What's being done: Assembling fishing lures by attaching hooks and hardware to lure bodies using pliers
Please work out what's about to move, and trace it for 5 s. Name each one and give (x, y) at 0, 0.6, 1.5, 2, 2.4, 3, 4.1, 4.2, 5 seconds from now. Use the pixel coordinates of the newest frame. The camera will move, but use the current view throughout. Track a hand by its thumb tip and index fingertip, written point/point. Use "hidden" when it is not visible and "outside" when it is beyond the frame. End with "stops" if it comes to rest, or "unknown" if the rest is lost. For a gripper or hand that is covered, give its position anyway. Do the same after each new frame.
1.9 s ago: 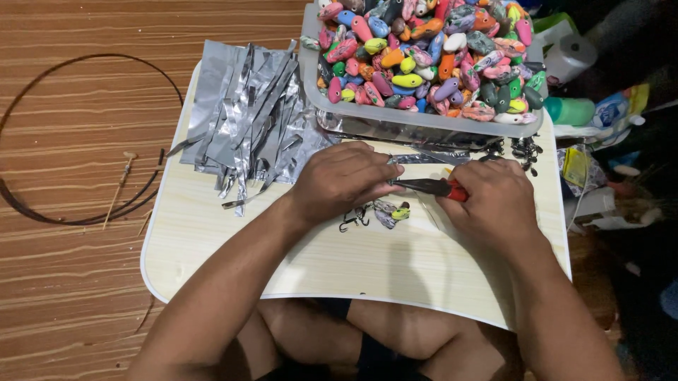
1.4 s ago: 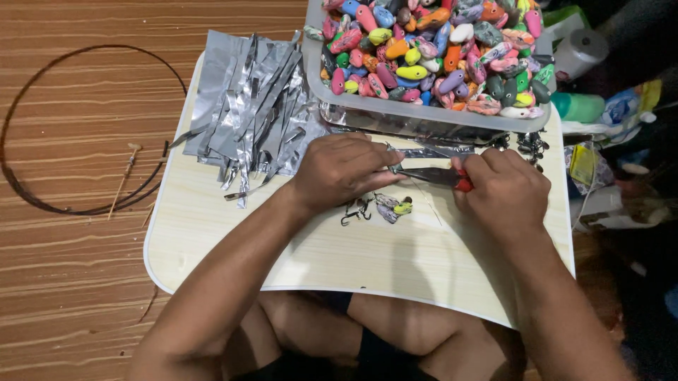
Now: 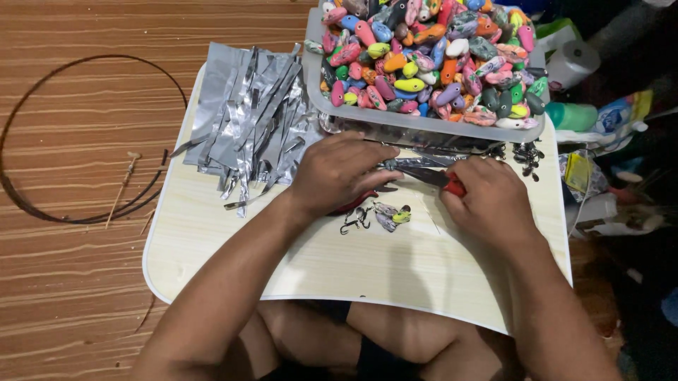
red-handled long-nose pliers: (444, 181) (438, 176) hidden hidden hidden hidden (424, 175) stops
gray-green marbled lure body: (389, 164) (388, 145) (407, 168) (407, 178) (405, 182) (409, 179) (410, 178) (410, 176) (411, 182)
left hand: (393, 173)/(395, 151) (386, 159)/(394, 130) (402, 182)/(401, 158) (402, 191)/(406, 173) (398, 187)/(403, 177) (402, 186)/(409, 167) (399, 179)/(409, 161) (401, 180)/(407, 160) (400, 187)/(401, 170)
right hand: (447, 188)/(449, 176) (444, 192)/(445, 174) (423, 199)/(425, 167) (417, 192)/(420, 172) (422, 193)/(422, 173) (416, 196)/(424, 176) (408, 199)/(426, 181) (411, 195)/(426, 176) (406, 193)/(409, 172)

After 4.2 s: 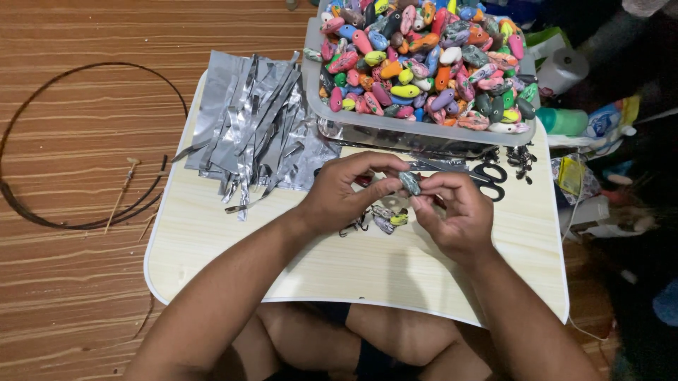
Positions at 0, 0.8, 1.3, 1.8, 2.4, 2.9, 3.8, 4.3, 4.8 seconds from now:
gray-green marbled lure body: (410, 183) (411, 188) (412, 185) (409, 183) (411, 184) (410, 181) (405, 200) (400, 204) (400, 204)
black fishing hook with swivel: (362, 222) (362, 222) (362, 222) (362, 222) (362, 222) (362, 222) (362, 222) (367, 208) (372, 193)
left hand: (402, 186)/(407, 167) (400, 193)/(401, 177) (398, 192)/(399, 179) (399, 188)/(401, 174) (399, 188)/(401, 174) (398, 188)/(401, 171) (381, 181)/(385, 170) (375, 240)/(353, 223) (369, 230)/(352, 219)
right hand: (411, 201)/(425, 183) (406, 199)/(409, 179) (412, 193)/(424, 175) (414, 192)/(418, 183) (413, 194)/(422, 177) (413, 193)/(427, 178) (408, 213)/(406, 198) (422, 203)/(416, 195) (418, 218)/(409, 197)

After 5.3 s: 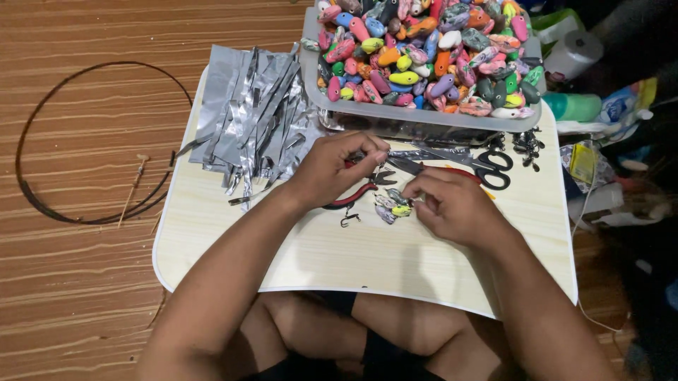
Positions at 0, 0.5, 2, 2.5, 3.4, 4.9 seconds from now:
black fishing hook with swivel: (378, 164) (375, 153) (376, 147) (376, 148) (383, 156) (381, 159)
left hand: (382, 159)/(375, 167) (379, 152)/(370, 159) (376, 152)/(362, 161) (376, 150)/(371, 135) (380, 152)/(387, 141) (382, 156)/(389, 139)
right hand: (415, 209)/(410, 199) (425, 206)/(418, 190) (413, 198)/(420, 196) (413, 198)/(417, 194) (412, 195)/(416, 193) (421, 222)/(411, 211)

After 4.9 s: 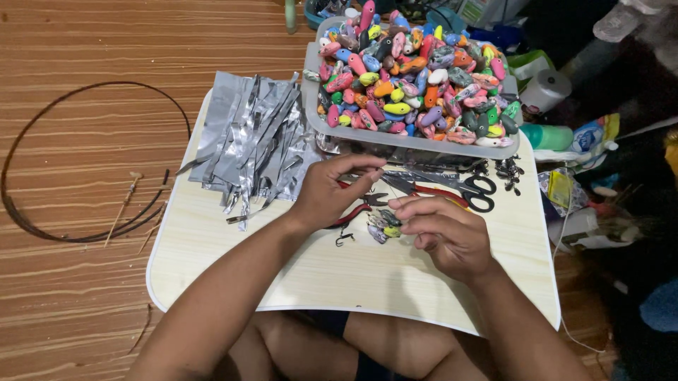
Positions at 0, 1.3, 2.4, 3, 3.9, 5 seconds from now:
black fishing hook with swivel: (374, 182) hidden hidden hidden (385, 193) (385, 193)
white-green speckled lure body: (311, 75) (311, 75) (311, 75) (311, 75) (311, 75) (326, 100)
left hand: (374, 179)/(381, 163) (390, 207)/(395, 175) (395, 202)/(400, 188) (366, 185)/(365, 167) (364, 165)/(379, 155) (325, 112)/(320, 99)
right hand: (412, 239)/(402, 230) (401, 203)/(397, 194) (410, 202)/(408, 193) (435, 192)/(440, 189) (423, 204)/(431, 192) (419, 188)/(415, 180)

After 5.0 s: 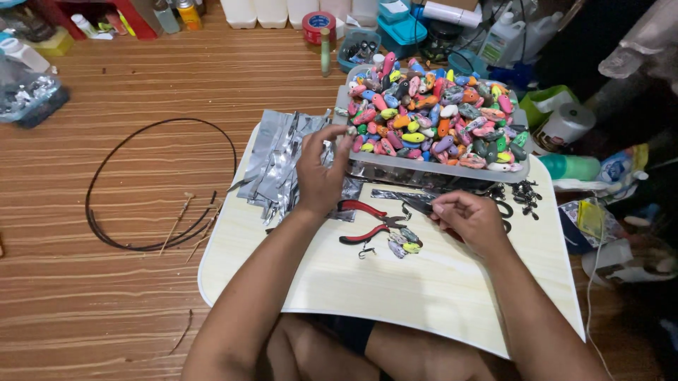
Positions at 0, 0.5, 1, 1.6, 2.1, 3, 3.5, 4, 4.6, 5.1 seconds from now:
white-green speckled lure body: (351, 130) (361, 90) hidden hidden hidden hidden hidden hidden hidden hidden
dark pink lure body: (388, 147) (388, 147) (388, 147) (388, 147) (388, 147) (388, 147) (388, 147) (407, 165) (363, 191) (363, 191)
left hand: (350, 140)/(346, 130) (362, 102)/(355, 93) (357, 110)/(364, 100) (357, 137)/(361, 131) (359, 133)/(357, 130) (372, 142)/(367, 136) (367, 134)/(369, 129) (356, 130)/(362, 125) (346, 126)/(360, 124) (352, 134)/(345, 126)

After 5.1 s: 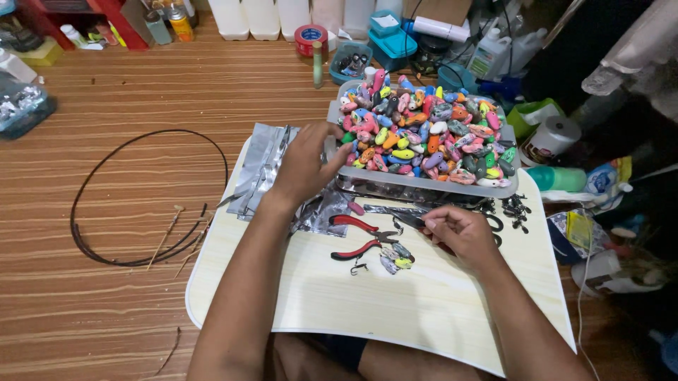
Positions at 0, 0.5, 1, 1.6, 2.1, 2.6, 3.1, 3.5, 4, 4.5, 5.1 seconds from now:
dark pink lure body: (356, 208) (356, 208) (358, 212) (395, 175) (374, 144) hidden hidden hidden hidden hidden hidden
left hand: (347, 148)/(340, 140) (356, 148)/(353, 139) (358, 213)/(353, 208) (391, 185)/(399, 164) (370, 157)/(376, 146) (366, 149)/(368, 129) (383, 163)/(384, 129) (403, 198)/(410, 191) (394, 225)/(394, 217) (393, 225)/(390, 219) (407, 220)/(401, 217)
right hand: (429, 225)/(425, 219) (434, 221)/(427, 216) (435, 223)/(430, 215) (432, 224)/(427, 218) (433, 224)/(427, 217) (430, 224)/(424, 216) (431, 225)/(425, 218) (433, 224)/(428, 215) (437, 224)/(434, 215) (450, 222)/(448, 214) (496, 190)/(504, 180)

